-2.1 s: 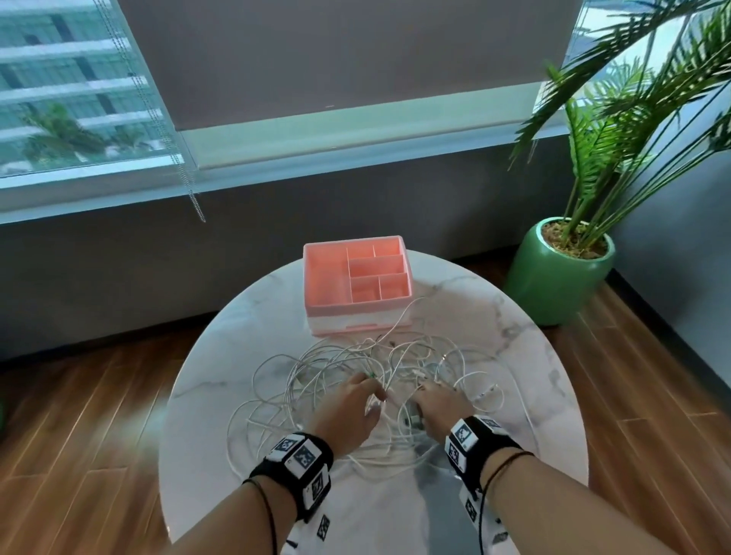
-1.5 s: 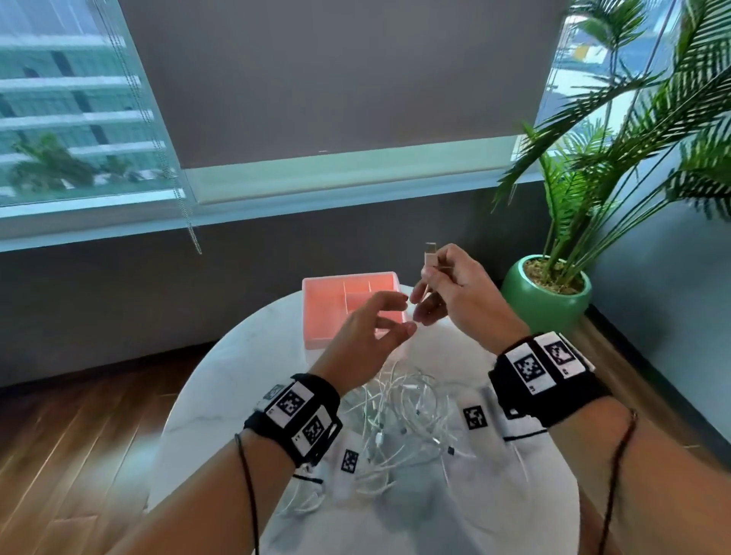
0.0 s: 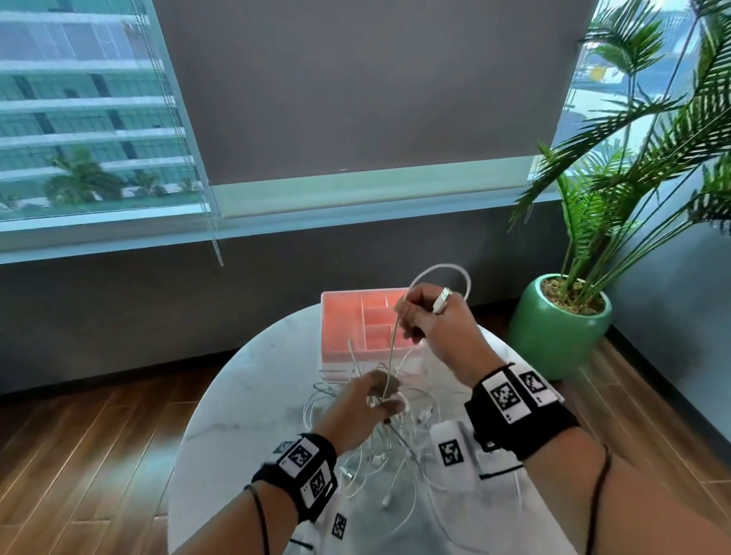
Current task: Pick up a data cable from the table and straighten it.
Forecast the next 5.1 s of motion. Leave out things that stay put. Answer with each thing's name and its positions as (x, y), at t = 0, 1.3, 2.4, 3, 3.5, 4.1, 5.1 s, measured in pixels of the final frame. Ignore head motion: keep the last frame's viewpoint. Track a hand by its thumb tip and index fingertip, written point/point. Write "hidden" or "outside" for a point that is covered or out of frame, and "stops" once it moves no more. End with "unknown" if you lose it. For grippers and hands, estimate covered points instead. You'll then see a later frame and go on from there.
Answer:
bunch of white USB data cables: (409, 295) (390, 376) (502, 342) (371, 354) (367, 384) (322, 400) (307, 389)
tangled pile of white cables: (375, 435) (375, 439) (358, 449) stops
left hand: (402, 405)/(401, 389) (375, 383)/(382, 395) (327, 351)/(332, 355) (350, 317)/(372, 331) (242, 307)/(255, 336) (263, 334)/(268, 365) (298, 354)/(301, 381)
right hand: (399, 305)/(401, 315) (381, 362)/(377, 380) (499, 291)/(494, 300) (371, 359)/(369, 380) (518, 379)/(528, 402) (580, 421)/(560, 418) (352, 365)/(346, 368)

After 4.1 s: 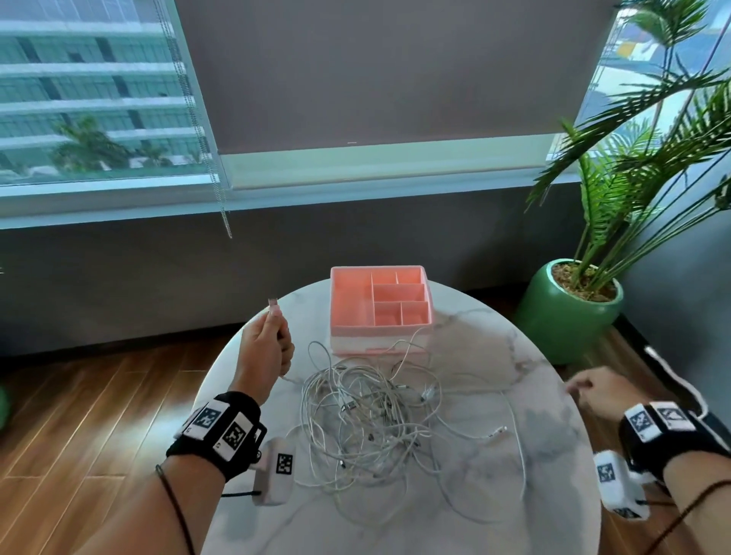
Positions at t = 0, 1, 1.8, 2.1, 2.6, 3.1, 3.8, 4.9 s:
bunch of white USB data cables: (331, 372) (318, 360) (360, 356) (359, 342) (341, 319) (357, 311) (378, 338) (411, 332)
tangled pile of white cables: (365, 418) (365, 418) (373, 400) (371, 400) (379, 408) (373, 411) (379, 412) (360, 416)
left hand: (274, 304)/(279, 335) (309, 325)/(312, 351) (363, 334)/(374, 351) (356, 311)/(370, 324) (316, 279)/(333, 290) (338, 258)/(356, 272) (371, 332)/(388, 337) (339, 375)/(342, 390)
right hand: (588, 403)/(568, 399) (362, 338)/(356, 341) (457, 229)/(481, 212) (366, 359)/(370, 348) (448, 420)/(444, 420) (372, 378)/(372, 381) (380, 320)/(379, 330) (549, 250)/(540, 249)

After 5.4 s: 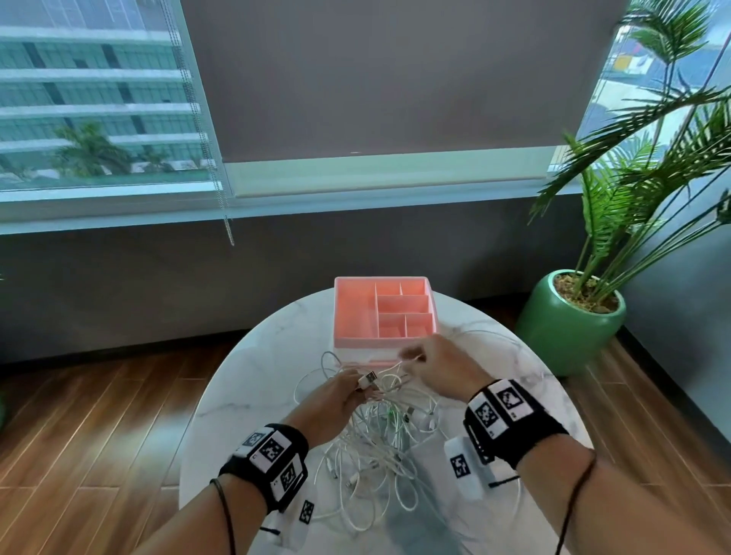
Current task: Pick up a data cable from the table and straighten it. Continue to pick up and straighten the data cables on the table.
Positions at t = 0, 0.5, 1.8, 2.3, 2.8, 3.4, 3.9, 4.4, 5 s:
bunch of white USB data cables: (384, 375) (360, 398) (345, 408) (378, 369) (349, 398) (380, 402) (354, 363) (388, 376) (404, 372)
left hand: (368, 389)/(366, 399) (337, 404)/(343, 423) (312, 349)/(318, 372) (349, 325)/(365, 341) (305, 323)/(318, 328) (302, 310)/(309, 320) (322, 284)/(348, 294) (303, 294)/(329, 296) (320, 298)/(342, 305)
right hand: (400, 363)/(398, 365) (421, 298)/(415, 314) (496, 395)/(476, 388) (417, 334)/(417, 317) (429, 458)/(414, 451) (522, 418)/(514, 410) (359, 384)/(351, 405) (446, 402)/(447, 416) (474, 410)/(478, 416)

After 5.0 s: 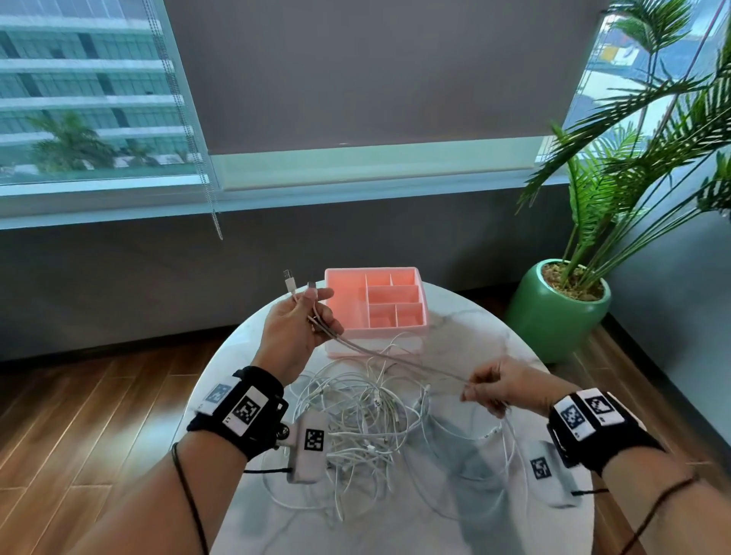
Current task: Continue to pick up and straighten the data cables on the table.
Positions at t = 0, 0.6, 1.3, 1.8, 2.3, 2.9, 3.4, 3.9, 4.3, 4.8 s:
bunch of white USB data cables: (394, 359) (414, 362) (345, 400) (330, 416) (312, 411) (306, 418) (323, 409) (352, 369) stops
left hand: (310, 288)/(332, 295) (282, 308)/(281, 311) (268, 320)/(274, 326) (303, 327)/(307, 337) (294, 351)/(302, 351) (285, 348)/(294, 351) (300, 333)/(310, 334) (355, 307)/(368, 320) (324, 314)/(339, 320) (319, 299)/(340, 301)
right hand: (463, 395)/(467, 400) (569, 356)/(600, 386) (586, 421)/(616, 443) (452, 378)/(446, 379) (380, 414)/(386, 414) (383, 414)/(392, 406) (370, 350)/(378, 357) (379, 281)/(394, 298) (428, 259)/(407, 263) (374, 342)/(369, 348)

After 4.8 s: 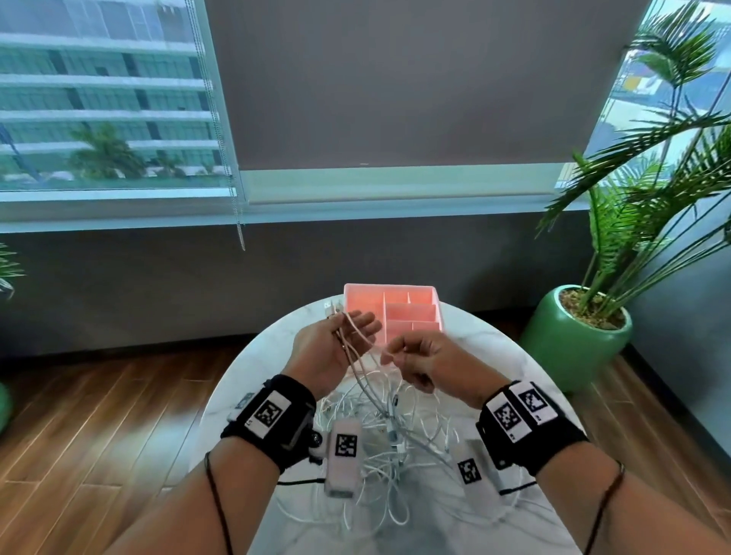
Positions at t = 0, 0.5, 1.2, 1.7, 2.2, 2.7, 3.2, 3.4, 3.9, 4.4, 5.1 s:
bunch of white USB data cables: (368, 386) (371, 404) (355, 390) (345, 385) (393, 355) (390, 358) (366, 371) (365, 373) (348, 390) (319, 424) (377, 364)
left hand: (343, 313)/(363, 315) (337, 327)/(355, 326) (308, 304)/(319, 310) (272, 298)/(265, 304) (412, 335)/(406, 340) (407, 330)/(411, 338) (369, 292)/(368, 301) (366, 292)/(368, 296) (365, 331)/(377, 339) (322, 345)/(327, 361) (360, 266)/(365, 296)
right hand: (394, 357)/(389, 364) (403, 434)/(394, 441) (450, 428)/(448, 438) (489, 411)/(489, 425) (445, 225)/(431, 250) (447, 254)/(427, 272) (427, 416)/(430, 410) (416, 446)/(417, 449) (473, 254)/(470, 260) (597, 262)/(586, 269) (381, 365)/(377, 353)

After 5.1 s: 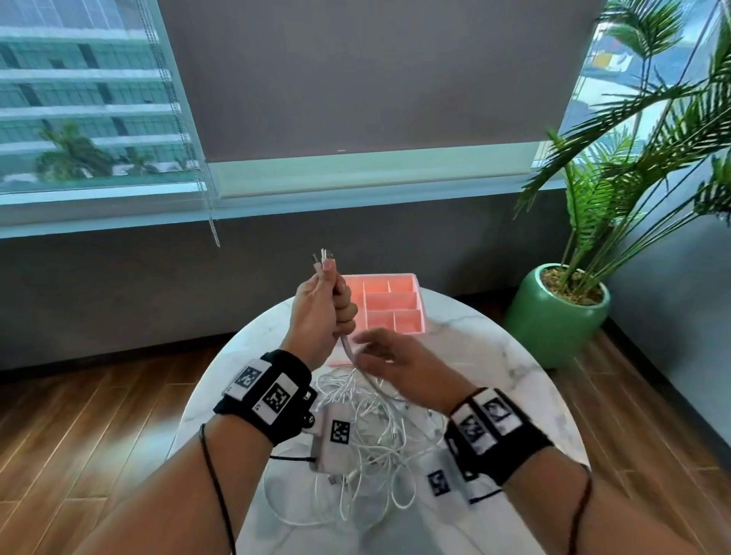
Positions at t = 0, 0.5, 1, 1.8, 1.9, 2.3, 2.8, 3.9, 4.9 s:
bunch of white USB data cables: (352, 358) (340, 356) (375, 390) (325, 391) (322, 395) (318, 406) (332, 391) (323, 375) (344, 377)
left hand: (328, 257)/(335, 289) (227, 232)/(239, 266) (230, 264)/(239, 297) (297, 292)/(297, 323) (299, 294)/(298, 327) (300, 301)/(296, 336) (323, 294)/(318, 325) (264, 277)/(283, 296) (357, 301)/(352, 309)
right hand: (356, 360)/(353, 346) (402, 391)/(423, 419) (535, 447)/(575, 481) (405, 359)/(402, 355) (385, 357)/(377, 342) (389, 336)/(386, 342) (440, 258)/(429, 251) (471, 396)/(463, 409) (383, 296)/(368, 268)

